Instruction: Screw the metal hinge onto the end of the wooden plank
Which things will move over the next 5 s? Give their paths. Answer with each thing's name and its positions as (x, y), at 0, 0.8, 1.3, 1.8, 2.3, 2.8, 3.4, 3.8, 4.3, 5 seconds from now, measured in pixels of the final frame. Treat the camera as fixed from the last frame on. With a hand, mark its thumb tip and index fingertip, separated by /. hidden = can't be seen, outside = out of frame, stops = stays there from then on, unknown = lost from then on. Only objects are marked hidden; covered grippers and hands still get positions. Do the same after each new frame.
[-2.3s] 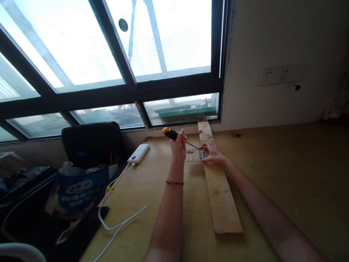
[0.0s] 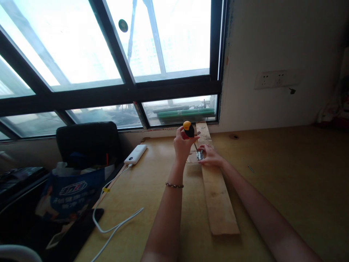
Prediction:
left hand: (198, 139)/(187, 130) (196, 136)/(187, 133) (192, 137)/(186, 131) (199, 137)/(191, 139) (194, 136)/(186, 132) (192, 136)/(188, 133) (200, 139)/(192, 135) (201, 141)/(197, 133) (198, 139)/(190, 138) (194, 140)/(191, 133)

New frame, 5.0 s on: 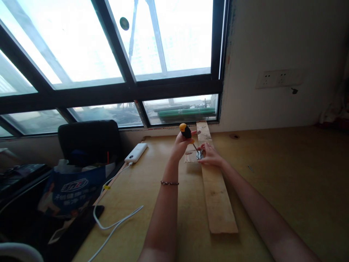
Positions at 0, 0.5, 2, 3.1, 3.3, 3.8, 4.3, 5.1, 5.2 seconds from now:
black and yellow screwdriver: (189, 136) (186, 135) (193, 134) (184, 135) (181, 137) (182, 138) stops
left hand: (194, 140)/(191, 132) (192, 137)/(190, 132) (198, 138)/(193, 132) (188, 137)/(184, 132) (186, 138)/(181, 134) (187, 139)/(181, 135) (189, 140)/(184, 136) stops

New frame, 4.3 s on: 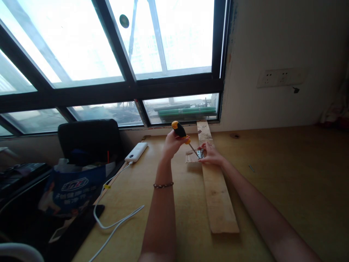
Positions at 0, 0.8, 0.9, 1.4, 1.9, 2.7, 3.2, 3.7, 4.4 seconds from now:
black and yellow screwdriver: (184, 138) (183, 138) (184, 137) (186, 138) (190, 138) (187, 138) (190, 138) (193, 137) (192, 136)
left hand: (190, 139)/(184, 135) (188, 139)/(183, 136) (190, 139)/(185, 135) (192, 134)/(188, 134) (198, 132)/(192, 134) (196, 136)/(186, 137) (196, 140)/(191, 132) (203, 137)/(196, 135) (197, 135)/(193, 129)

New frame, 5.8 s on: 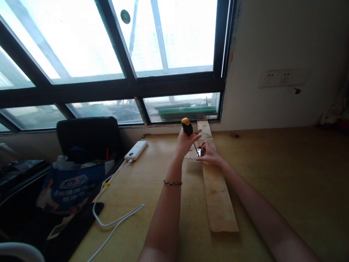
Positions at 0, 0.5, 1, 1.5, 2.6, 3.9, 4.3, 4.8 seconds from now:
black and yellow screwdriver: (190, 135) (192, 135) (191, 136) (190, 136) (181, 134) (189, 135) (194, 134) (195, 134)
left hand: (200, 136)/(191, 134) (200, 138)/(193, 135) (200, 139)/(192, 133) (199, 138)/(192, 134) (187, 137)/(185, 130) (195, 136)/(191, 131) (201, 136)/(198, 132) (201, 137)/(198, 133)

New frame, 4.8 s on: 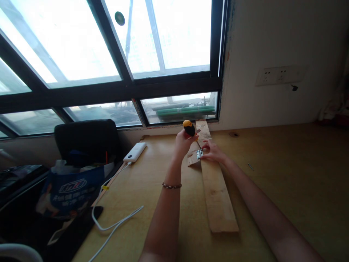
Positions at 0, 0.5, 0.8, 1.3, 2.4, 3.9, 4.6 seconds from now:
black and yellow screwdriver: (193, 135) (191, 134) (193, 134) (194, 134) (189, 135) (187, 137) (176, 149)
left hand: (199, 137)/(196, 133) (195, 136)/(191, 130) (200, 135)/(190, 128) (200, 137)/(193, 131) (196, 137)/(189, 132) (189, 139)/(189, 133) (182, 143)/(180, 143)
right hand: (201, 158)/(202, 143) (201, 158)/(202, 143) (201, 158)/(202, 143) (201, 158)/(202, 143) (201, 158)/(202, 143) (201, 158)/(202, 143) (208, 155)/(211, 146)

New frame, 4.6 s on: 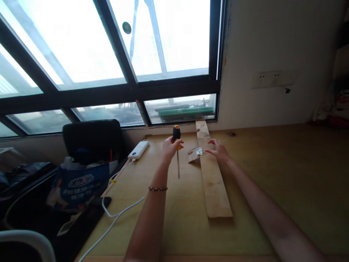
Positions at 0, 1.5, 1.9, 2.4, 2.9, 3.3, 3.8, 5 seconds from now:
black and yellow screwdriver: (177, 146) (175, 166) (172, 172) (172, 172) (172, 172) (172, 172) (172, 172) (180, 135)
small screw: (246, 163) (246, 162) (246, 156) (211, 149) (203, 150) stops
left hand: (182, 140)/(181, 140) (177, 169)/(172, 165) (194, 164)/(191, 152) (192, 161)/(192, 158) (192, 161)/(193, 159) (191, 161)/(193, 160) (191, 163)/(189, 155) (179, 127)/(181, 133)
right hand: (206, 152)/(209, 144) (247, 163)/(244, 163) (247, 157)/(245, 157) (213, 149)/(213, 149) (203, 151)/(203, 150) (201, 152)/(200, 151) (202, 154)/(201, 148) (202, 154)/(201, 145)

